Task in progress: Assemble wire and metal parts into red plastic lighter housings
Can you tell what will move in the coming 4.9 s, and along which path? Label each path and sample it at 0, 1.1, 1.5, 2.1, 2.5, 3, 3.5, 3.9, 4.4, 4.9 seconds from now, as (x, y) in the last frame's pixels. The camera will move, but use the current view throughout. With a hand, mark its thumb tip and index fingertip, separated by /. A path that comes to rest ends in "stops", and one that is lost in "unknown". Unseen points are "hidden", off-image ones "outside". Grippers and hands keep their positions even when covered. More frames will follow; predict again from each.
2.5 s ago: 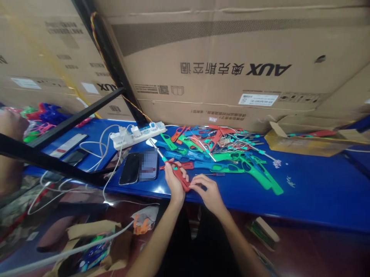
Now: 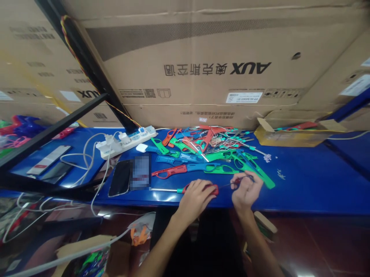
small screwdriver: (234, 184) (237, 182) (229, 179) (228, 180) (225, 177) (227, 176) hidden hidden hidden hidden
right hand: (245, 177)/(245, 173) (240, 179)/(240, 173) (225, 180)/(227, 169) (226, 180)/(222, 172) (223, 178)/(215, 172) (229, 178)/(225, 166) (222, 178)/(217, 168) (222, 179)/(216, 167) (222, 178)/(214, 169) (221, 180)/(215, 171)

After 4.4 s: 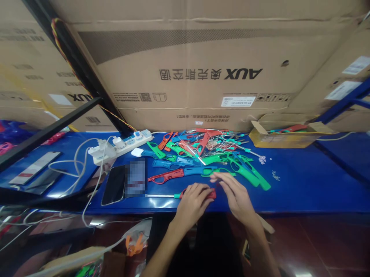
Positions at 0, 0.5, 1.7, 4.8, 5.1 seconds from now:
right hand: (220, 182)/(211, 173) (218, 184)/(212, 175) (222, 183)/(215, 174) (217, 191)/(209, 186) (220, 189)/(213, 179)

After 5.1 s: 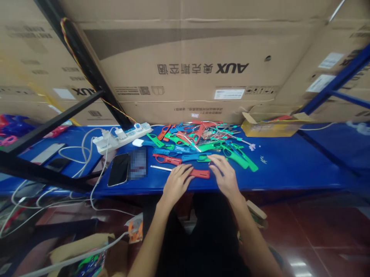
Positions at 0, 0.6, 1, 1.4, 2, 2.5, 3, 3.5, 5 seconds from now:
assembled red lighter with metal nozzle: (191, 172) (189, 173) (190, 172) (190, 172) (190, 171) (189, 174) (207, 161) (210, 158) (270, 107)
small screwdriver: hidden hidden hidden hidden (235, 160) hidden hidden hidden (220, 167)
left hand: (194, 176)/(195, 168) (193, 177)/(193, 169) (193, 177)/(193, 169) (193, 177)/(192, 169) (192, 179)/(190, 165) (189, 176)/(187, 172) (181, 174)/(187, 177) (180, 168)/(183, 175) (180, 168)/(183, 176)
right hand: (211, 165)/(205, 157) (210, 165)/(204, 153) (211, 160)/(207, 154) (216, 162)/(209, 158) (227, 159)/(231, 157) (201, 174)/(200, 165) (205, 161)/(213, 172) (210, 160)/(212, 167) (269, 112)/(272, 114)

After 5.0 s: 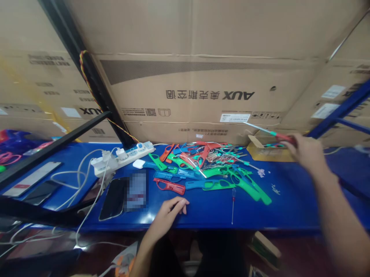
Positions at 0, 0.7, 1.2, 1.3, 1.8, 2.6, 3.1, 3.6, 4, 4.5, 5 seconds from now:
assembled red lighter with metal nozzle: (284, 138) (280, 142) (277, 145) (277, 145) (277, 145) (277, 145) (277, 145) (277, 145) (277, 145) hidden hidden
red lighter housing half: (204, 154) (204, 154) (204, 154) (204, 154) (202, 154) (220, 186) (199, 200) (200, 197) stops
metal nozzle tube with green collar and wires: (194, 163) (194, 163) (194, 163) (194, 163) (194, 163) (194, 163) (194, 163) (200, 164) (184, 161) (169, 194) (168, 201)
left hand: (185, 201)/(189, 209) (185, 199)/(189, 208) (185, 200)/(189, 207) (185, 201)/(189, 208) (185, 201)/(189, 209) (186, 202)/(189, 210) (185, 193)/(190, 195) (199, 169)/(205, 171) (182, 161)/(179, 155) (165, 195)/(161, 190) (161, 202)/(158, 200)

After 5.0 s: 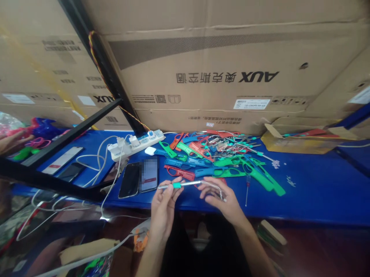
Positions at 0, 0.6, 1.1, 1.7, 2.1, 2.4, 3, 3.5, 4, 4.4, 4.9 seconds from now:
metal nozzle tube with green collar and wires: (179, 185) (181, 190) (183, 192) (191, 194) (190, 189) (186, 183) (184, 187) (184, 189) (184, 188) (181, 185) (184, 179)
left hand: (172, 185)/(170, 183) (173, 190)/(171, 186) (176, 193)/(173, 190) (186, 195)/(184, 194) (198, 192)/(202, 182) (187, 186)/(194, 176) (194, 186)/(195, 183) (196, 185)/(194, 185) (193, 183)/(192, 181) (194, 181)/(193, 183) (198, 178)/(197, 179)
right hand: (208, 199)/(202, 180) (209, 189)/(206, 188) (212, 191)/(209, 192) (212, 191)/(211, 191) (203, 189)/(202, 186) (209, 186)/(209, 174) (212, 186)/(210, 185) (211, 186)/(208, 185) (211, 185)/(209, 184) stops

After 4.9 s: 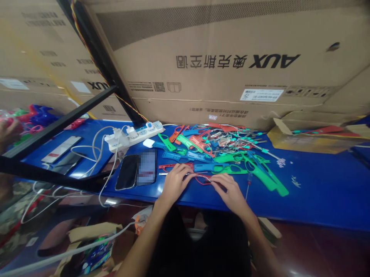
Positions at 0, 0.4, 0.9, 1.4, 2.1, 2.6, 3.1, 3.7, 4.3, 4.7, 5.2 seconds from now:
red lighter housing half: (204, 179) (204, 182) (204, 182) (204, 181) (205, 184) (207, 184) (209, 185) stops
metal nozzle tube with green collar and wires: (182, 175) (181, 178) (182, 178) (182, 178) (184, 181) stops
left hand: (196, 174)/(195, 175) (194, 180)/(197, 176) (192, 178)/(194, 178) (193, 180)/(194, 178) (193, 182)/(194, 180) (205, 182)/(205, 178) (207, 180)/(207, 179) (205, 179)/(209, 177) (207, 181)/(206, 179) stops
right hand: (212, 182)/(208, 182) (214, 184)/(208, 185) (216, 190)/(208, 183) (217, 191)/(208, 183) (214, 190)/(210, 182) stops

